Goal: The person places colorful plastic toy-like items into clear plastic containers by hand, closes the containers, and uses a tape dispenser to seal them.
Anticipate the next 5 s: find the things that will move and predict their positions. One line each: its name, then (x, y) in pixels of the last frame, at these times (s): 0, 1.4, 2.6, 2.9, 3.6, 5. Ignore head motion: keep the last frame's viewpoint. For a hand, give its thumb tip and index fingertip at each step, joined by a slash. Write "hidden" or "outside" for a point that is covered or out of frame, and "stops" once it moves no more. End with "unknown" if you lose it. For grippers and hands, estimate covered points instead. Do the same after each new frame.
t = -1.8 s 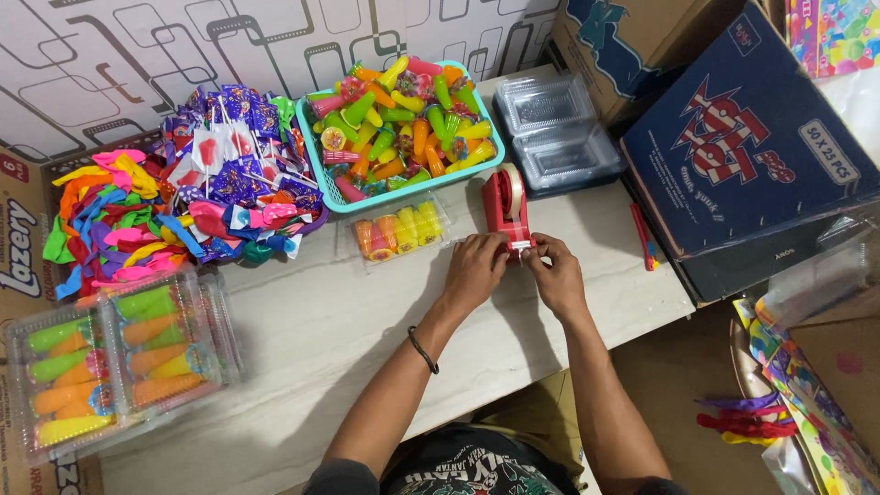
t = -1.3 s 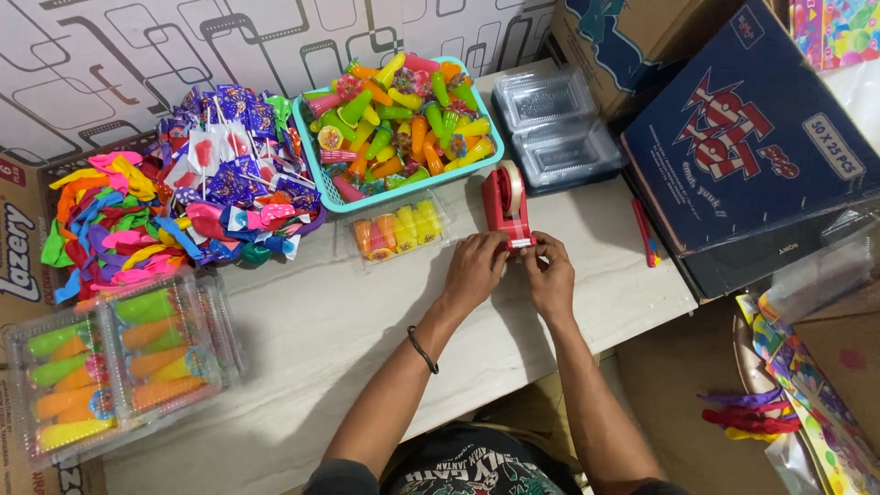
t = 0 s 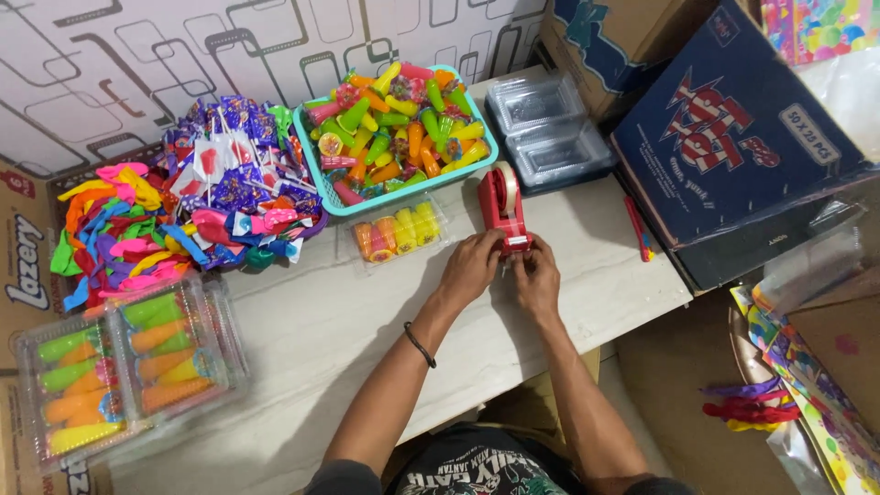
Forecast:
left hand: (496, 253)/(506, 236) (373, 275)/(363, 256) (369, 277)/(361, 266) stops
right hand: (514, 255)/(520, 261) (442, 262)/(446, 224) (390, 272)/(393, 274) (387, 274)/(394, 276) (389, 281)/(398, 277) (381, 273)/(389, 274)

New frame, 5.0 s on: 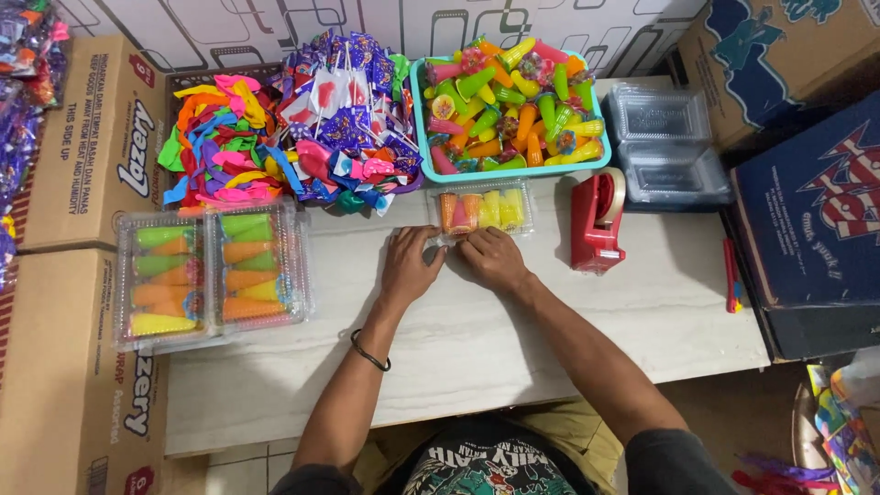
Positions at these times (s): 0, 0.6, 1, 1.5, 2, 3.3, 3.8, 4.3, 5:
left hand: (442, 248)/(441, 234) (448, 228)/(443, 213) (594, 264)/(597, 242) (592, 256)/(597, 244) (590, 255)/(595, 245) (588, 255)/(595, 244) (589, 255)/(596, 244) (587, 257)/(596, 244) (583, 274)/(594, 250)
right hand: (455, 247)/(463, 251) (575, 297)/(567, 293) (625, 244)/(623, 242) (612, 241)/(607, 250) (610, 240)/(607, 248) (611, 260)/(605, 267) (607, 261)/(602, 268) (603, 261)/(602, 271) (593, 275)/(596, 280)

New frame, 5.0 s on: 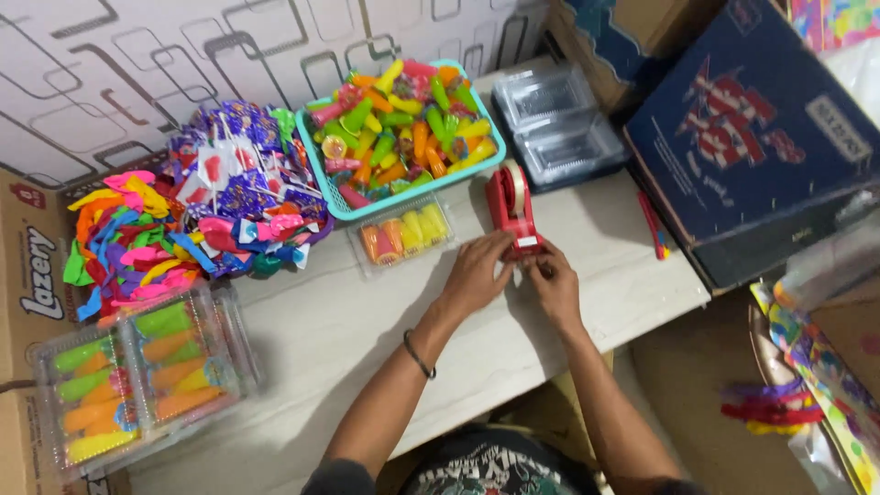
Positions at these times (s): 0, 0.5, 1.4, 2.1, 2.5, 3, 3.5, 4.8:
left hand: (512, 264)/(515, 239) (418, 261)/(422, 249) (416, 259)/(425, 255) stops
right hand: (525, 261)/(530, 264) (495, 274)/(495, 271) (448, 245)/(453, 247) stops

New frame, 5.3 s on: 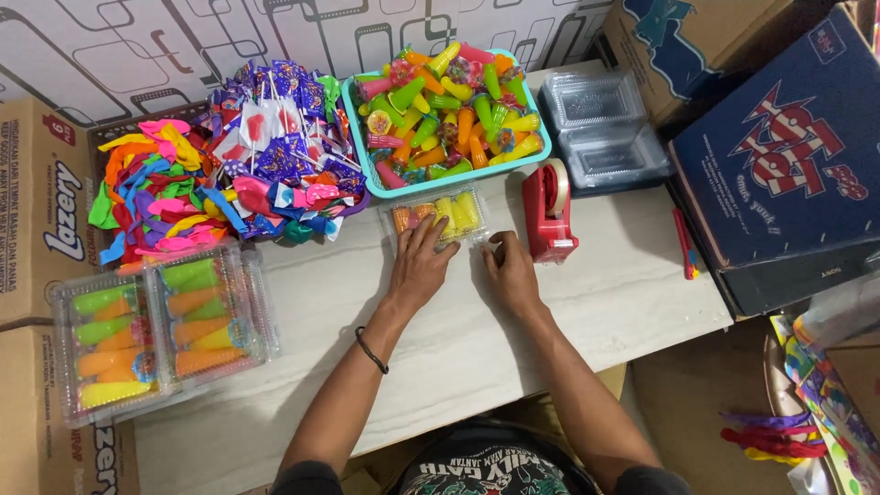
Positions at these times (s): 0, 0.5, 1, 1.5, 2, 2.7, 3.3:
clear plastic container of orange, pink and yellow cones: (436, 219) (436, 219) (436, 219) (435, 220) (422, 264) (222, 285) (89, 343)
left hand: (448, 250)/(455, 249) (449, 250)/(455, 249) (447, 250)/(456, 246) (417, 253)/(408, 233) (386, 289)/(373, 264) (211, 345)/(171, 331) (98, 402)/(62, 399)
right hand: (483, 251)/(491, 243) (478, 244)/(477, 242) (476, 242)/(483, 246) (471, 234)/(485, 209) (467, 256)/(473, 241) (258, 236)/(259, 207) (108, 279)/(77, 271)

